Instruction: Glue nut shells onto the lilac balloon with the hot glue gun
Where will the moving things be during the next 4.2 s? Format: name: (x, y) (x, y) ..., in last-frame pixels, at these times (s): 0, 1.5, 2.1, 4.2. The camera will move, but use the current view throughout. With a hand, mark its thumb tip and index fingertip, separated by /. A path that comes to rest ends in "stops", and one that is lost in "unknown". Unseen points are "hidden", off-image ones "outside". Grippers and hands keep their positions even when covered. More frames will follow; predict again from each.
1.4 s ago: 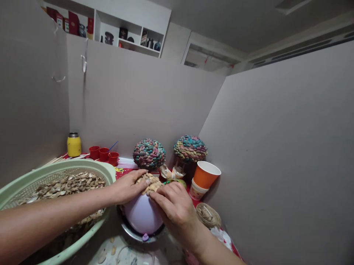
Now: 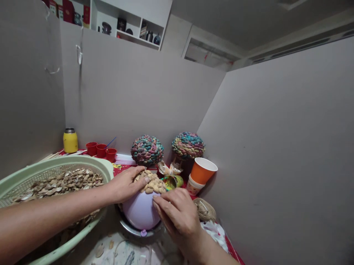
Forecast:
lilac balloon partly covered with nut shells: (142, 202) (144, 205) (153, 210) (156, 203)
pink hot glue gun: (189, 252) (189, 252) (189, 252) (193, 242)
left hand: (149, 178)/(145, 167) (146, 162)/(149, 162) (145, 158)/(148, 159) outside
right hand: (158, 203)/(154, 200) (156, 208)/(161, 180) (166, 188)/(160, 176) (209, 263)/(196, 249)

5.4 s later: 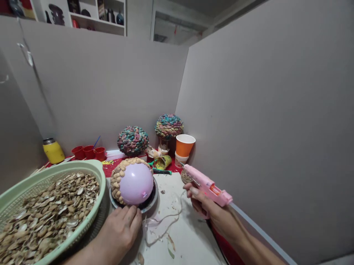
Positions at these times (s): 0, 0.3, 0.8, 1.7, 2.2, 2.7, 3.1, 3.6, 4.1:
pink hot glue gun: (208, 188) (189, 171) (180, 176) (177, 183) (177, 188) (189, 201) (182, 199) (179, 197) (180, 200)
nut shell: hidden hidden hidden hidden (103, 192) (157, 211) (156, 215) stops
left hand: (132, 221)/(141, 214) (137, 238)/(143, 226) (108, 240)/(114, 246) (86, 190)/(86, 185) (109, 192)/(102, 191) (168, 220)/(152, 215) (158, 218)/(155, 214) (156, 217)/(150, 210) (156, 219)/(149, 213)
right hand: (192, 186)/(186, 189) (175, 172)/(167, 176) (170, 176)/(164, 182) (163, 188)/(157, 189) (162, 194)/(157, 202) (166, 214)/(166, 220) (161, 208)/(166, 220) (158, 208)/(157, 213) (158, 208)/(171, 215)

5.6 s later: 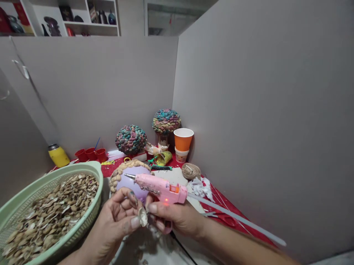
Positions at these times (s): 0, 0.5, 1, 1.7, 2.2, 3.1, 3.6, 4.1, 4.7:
pink hot glue gun: (161, 189) (162, 192) (160, 192) (158, 192) (160, 203) (161, 197) (161, 195) (165, 190) (170, 185)
nut shell: (143, 216) (141, 213) (142, 213) (139, 222) (142, 214) (140, 212) (142, 214) (141, 212) (104, 198)
left hand: (140, 216)/(133, 203) (139, 215)/(131, 205) (141, 214)/(132, 207) (135, 223)/(123, 213) (139, 219)/(133, 217) (139, 214)/(127, 212) (139, 216)/(128, 217) (139, 214)/(129, 213) (103, 197)/(90, 195)

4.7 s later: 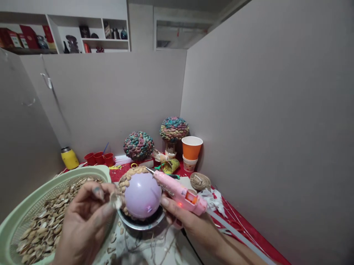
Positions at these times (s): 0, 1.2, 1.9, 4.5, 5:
pink hot glue gun: (180, 194) hidden (171, 202) hidden hidden
nut shell: (116, 201) (135, 186) (136, 187) stops
left hand: (115, 200)/(103, 197) (134, 184)/(131, 178) (135, 186)/(134, 181) (136, 188)/(131, 182) (135, 188)/(130, 182)

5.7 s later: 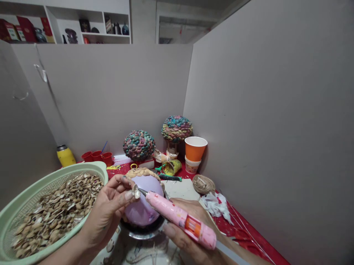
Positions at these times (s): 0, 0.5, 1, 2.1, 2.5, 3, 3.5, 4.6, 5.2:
right hand: (163, 225)/(164, 229) (163, 226)/(172, 233) (163, 224)/(172, 232) (164, 228)/(158, 225) (162, 230)/(164, 233) (163, 228)/(168, 235) unknown

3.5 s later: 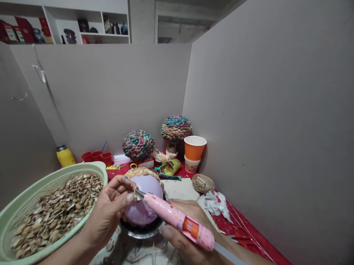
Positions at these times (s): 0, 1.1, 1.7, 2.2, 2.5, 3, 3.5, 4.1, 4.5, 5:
pink hot glue gun: hidden (175, 220) (175, 222) (175, 223) (175, 224) (179, 216) (183, 184) (181, 199) (175, 202) (175, 202)
nut shell: (137, 194) (136, 190) (134, 188) (134, 188) (133, 187) (132, 188) (107, 176) (95, 175) (102, 175) (104, 175)
left hand: (136, 195)/(129, 186) (135, 190)/(128, 183) (133, 189)/(127, 182) (131, 189)/(125, 183) (129, 188)/(123, 182) (128, 186)/(123, 181) (102, 175)/(96, 172) (90, 176)/(83, 171) (98, 176)/(93, 169) (100, 175)/(94, 169)

